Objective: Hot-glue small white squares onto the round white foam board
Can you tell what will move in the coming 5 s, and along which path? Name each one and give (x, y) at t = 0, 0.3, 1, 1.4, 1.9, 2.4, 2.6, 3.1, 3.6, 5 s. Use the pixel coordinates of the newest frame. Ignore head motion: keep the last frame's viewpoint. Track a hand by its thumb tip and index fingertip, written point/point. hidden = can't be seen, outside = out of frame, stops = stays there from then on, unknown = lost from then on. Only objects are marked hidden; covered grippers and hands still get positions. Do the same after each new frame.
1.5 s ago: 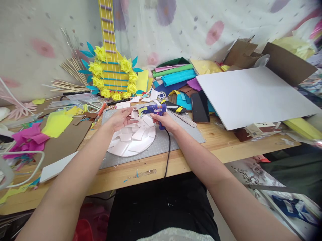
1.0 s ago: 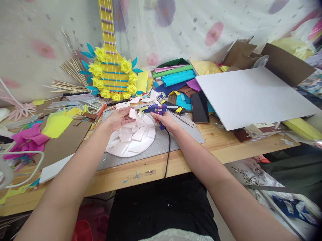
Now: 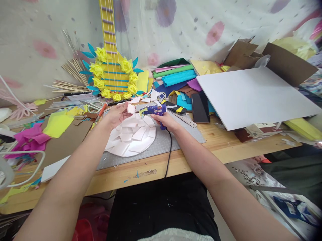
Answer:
small white foam square: (131, 108) (134, 109) (134, 114) (135, 113) (126, 107) (132, 123) stops
left hand: (129, 102)/(131, 105) (133, 103)/(134, 104) (133, 106)/(135, 109) (134, 106)/(136, 108) (124, 99)/(126, 102) (128, 136)/(132, 121) (127, 136)/(131, 122) (129, 136)/(132, 122) (128, 136)/(130, 121) (124, 135)/(128, 124)
right hand: (150, 115)/(156, 119) (150, 115)/(157, 120) (151, 114)/(153, 118) (151, 115)/(154, 118) (152, 113)/(154, 117) (155, 110)/(157, 114) stops

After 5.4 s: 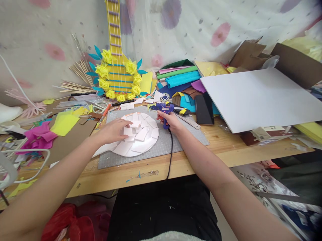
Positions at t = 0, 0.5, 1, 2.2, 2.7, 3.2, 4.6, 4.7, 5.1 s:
blue hot glue gun: (164, 108) (163, 108) (163, 107) (164, 108) (167, 108) (166, 103) (182, 103) (182, 103) (183, 100)
round white foam board with long neck: (132, 137) (132, 137) (132, 137) (132, 137) (132, 137) (134, 126) (135, 123) stops
left hand: (128, 135)/(131, 125) (128, 135)/(131, 123) (128, 135)/(130, 123) (130, 130)/(131, 116) (118, 122)/(114, 123) (124, 114)/(120, 117) (169, 112)/(166, 105) (169, 112)/(167, 106) (162, 107)/(159, 98)
right hand: (157, 111)/(159, 115) (157, 111)/(159, 115) (157, 112)/(159, 115) (157, 111)/(159, 115) (158, 109)/(161, 113) (159, 101)/(162, 106) (177, 99)/(177, 106) (177, 100)/(177, 105) (177, 96)/(177, 103)

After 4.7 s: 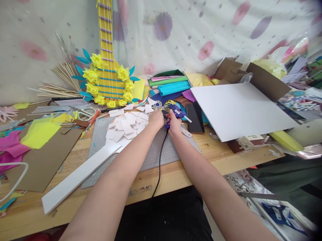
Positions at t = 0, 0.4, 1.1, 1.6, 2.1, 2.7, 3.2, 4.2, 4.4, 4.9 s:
blue hot glue gun: (175, 112) (175, 109) (152, 119) (152, 119) (155, 117) (152, 120) (151, 120) (154, 119) (153, 119) (164, 115)
small white foam square: (149, 108) (153, 111) (131, 119) (131, 120) (131, 121) (127, 119) (130, 118) (130, 120) (128, 119) (115, 114)
left hand: (162, 120)/(160, 114) (155, 116)/(152, 107) (126, 115)/(130, 115) (127, 116)/(131, 116) (128, 116)/(131, 116) (123, 114)/(126, 116) (126, 116)/(128, 116) (127, 118)/(130, 116) (124, 116)/(127, 115) (112, 112)/(112, 110)
right hand: (170, 108)/(170, 114) (170, 106)/(170, 112) (147, 123)/(150, 127) (147, 123)/(151, 127) (148, 121)/(153, 126) (146, 124)/(153, 129) (146, 126)/(151, 129) (148, 124)/(153, 128) (148, 125)/(152, 129) (157, 111)/(158, 118)

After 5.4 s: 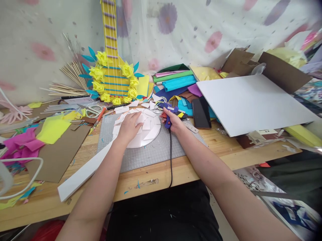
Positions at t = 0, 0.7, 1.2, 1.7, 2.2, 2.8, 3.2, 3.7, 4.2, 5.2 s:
blue hot glue gun: (168, 109) (168, 109) (168, 109) (168, 110) (168, 109) (168, 109) (167, 109) (167, 109) (168, 110) (161, 109)
left hand: (141, 123)/(142, 113) (142, 125)/(144, 122) (143, 119)/(147, 120) (142, 124)/(147, 121) (142, 125)/(147, 121) (140, 116)/(137, 112) stops
right hand: (162, 106)/(163, 113) (161, 106)/(163, 113) (161, 106)/(163, 113) (161, 106)/(162, 113) (161, 106)/(163, 113) (161, 106)/(163, 113) (161, 107)/(162, 113) (160, 107)/(162, 114) (160, 106)/(162, 114) (155, 106)/(156, 112)

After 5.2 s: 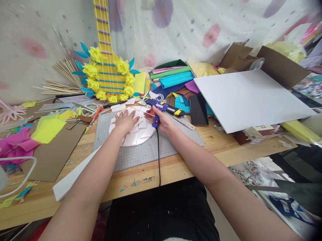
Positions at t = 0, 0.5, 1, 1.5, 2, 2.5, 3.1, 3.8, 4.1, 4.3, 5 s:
blue hot glue gun: (157, 107) (154, 109) (152, 110) (152, 110) (154, 108) (152, 109) (163, 106) (168, 104) (172, 104) (171, 104) (160, 107)
small white foam square: (149, 103) (149, 103) (149, 103) (149, 103) (149, 103) (149, 103) (149, 103) (149, 103) (150, 101) (152, 96) (114, 103)
right hand: (151, 104)/(152, 109) (146, 108)/(148, 110) (145, 109)/(147, 111) (145, 110)/(147, 112) (149, 108)/(150, 111) (146, 110)/(147, 113) (157, 103)/(157, 108) (162, 104)/(163, 108) (166, 102)/(168, 107) (166, 102)/(168, 107) (152, 107)/(154, 113)

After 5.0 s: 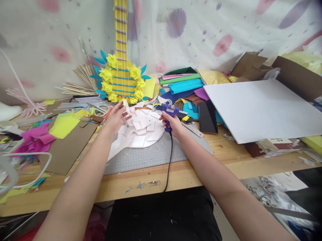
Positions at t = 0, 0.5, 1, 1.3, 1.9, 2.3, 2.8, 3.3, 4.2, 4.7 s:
blue hot glue gun: (169, 111) (148, 121) (148, 121) (147, 122) (148, 123) (150, 121) (152, 119) (148, 121) (153, 118) (149, 122)
small white foam square: (126, 105) (125, 121) (127, 121) (126, 121) (125, 122) (125, 123) (127, 126) stops
left hand: (126, 107)/(125, 101) (121, 119)/(124, 113) (124, 122)/(126, 115) (123, 121)/(126, 115) (120, 120)/(124, 115) (120, 119)/(127, 116) (123, 120)/(131, 118) stops
right hand: (161, 111)/(162, 117) (141, 126)/(146, 131) (141, 126)/(146, 129) (141, 127)/(146, 130) (142, 129)/(149, 133) (144, 126)/(151, 130) (145, 122)/(154, 129) (141, 126)/(150, 130) (146, 123)/(151, 126) (143, 128)/(150, 131)

